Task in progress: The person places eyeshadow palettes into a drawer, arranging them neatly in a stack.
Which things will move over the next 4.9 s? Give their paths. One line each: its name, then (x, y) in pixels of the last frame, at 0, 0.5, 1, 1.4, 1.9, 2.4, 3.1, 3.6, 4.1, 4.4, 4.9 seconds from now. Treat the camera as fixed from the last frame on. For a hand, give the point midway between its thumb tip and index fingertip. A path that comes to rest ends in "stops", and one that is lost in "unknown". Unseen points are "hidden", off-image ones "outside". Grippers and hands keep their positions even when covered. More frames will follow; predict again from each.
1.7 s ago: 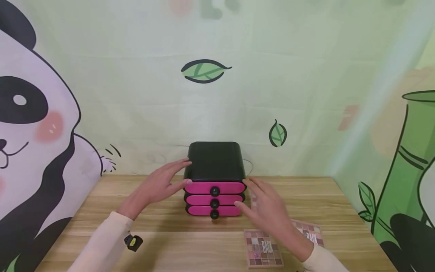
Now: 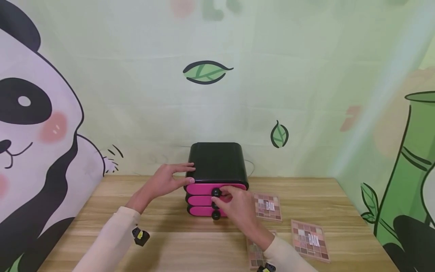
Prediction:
pink top drawer with black knob: (215, 190) (215, 194) (216, 198) (217, 201) (217, 206) (217, 212) stops
right hand: (213, 190) (213, 198) (213, 208) (215, 213) (214, 226) (213, 238) (216, 242) (242, 225) (271, 212) (282, 216) (296, 224)

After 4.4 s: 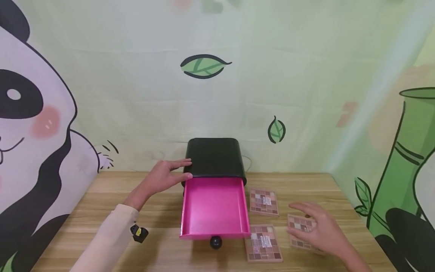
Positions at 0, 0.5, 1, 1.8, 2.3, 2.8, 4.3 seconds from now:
square eyeshadow palette: (302, 231) (302, 231) (302, 231) (306, 232) (306, 233) (304, 225) (263, 193)
right hand: (279, 210) (292, 219) (301, 222) (302, 227) (303, 226) (302, 218) (265, 189)

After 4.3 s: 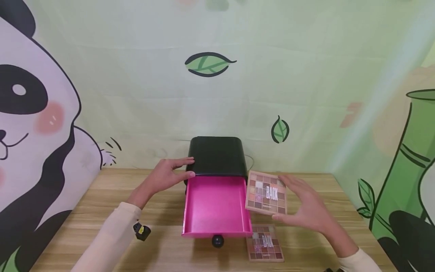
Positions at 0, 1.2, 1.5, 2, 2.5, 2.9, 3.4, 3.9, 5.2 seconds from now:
square eyeshadow palette: (266, 193) (216, 199) (211, 203) (209, 204) (209, 206) (209, 206) (211, 214) stops
right hand: (268, 189) (222, 193) (217, 196) (214, 197) (214, 198) (214, 199) (220, 193) (248, 190) (265, 230)

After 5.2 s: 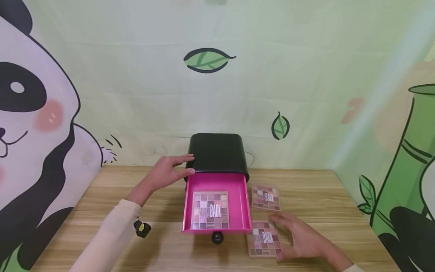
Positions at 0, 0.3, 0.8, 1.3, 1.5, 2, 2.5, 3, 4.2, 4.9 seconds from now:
square eyeshadow palette: (264, 239) (264, 239) (264, 239) (264, 240) (264, 239) (270, 234) (280, 223) (280, 210) (239, 197) (216, 201)
right hand: (265, 227) (265, 230) (266, 232) (266, 231) (266, 230) (271, 224) (282, 215) (283, 204) (246, 192) (224, 194)

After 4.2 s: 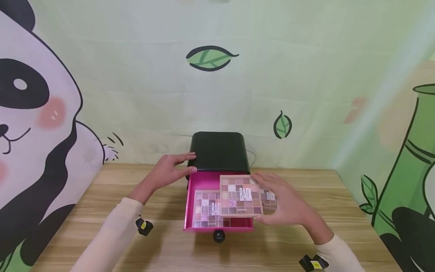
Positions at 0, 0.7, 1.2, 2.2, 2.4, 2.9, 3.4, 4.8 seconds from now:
square eyeshadow palette: (241, 196) (218, 199) (214, 204) (212, 208) stops
right hand: (247, 191) (225, 192) (220, 196) (235, 188) (244, 184) (261, 180) (265, 184) (265, 191)

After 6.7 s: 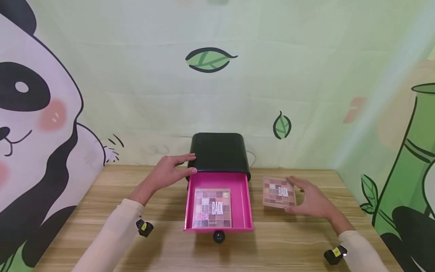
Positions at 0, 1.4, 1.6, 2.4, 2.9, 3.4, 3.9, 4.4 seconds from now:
square eyeshadow palette: (279, 193) (255, 183) (247, 186) (221, 195) (216, 200) (214, 201) (213, 207) (213, 207)
right hand: (278, 188) (258, 180) (250, 182) (226, 190) (219, 193) (218, 195) (220, 195) (218, 220)

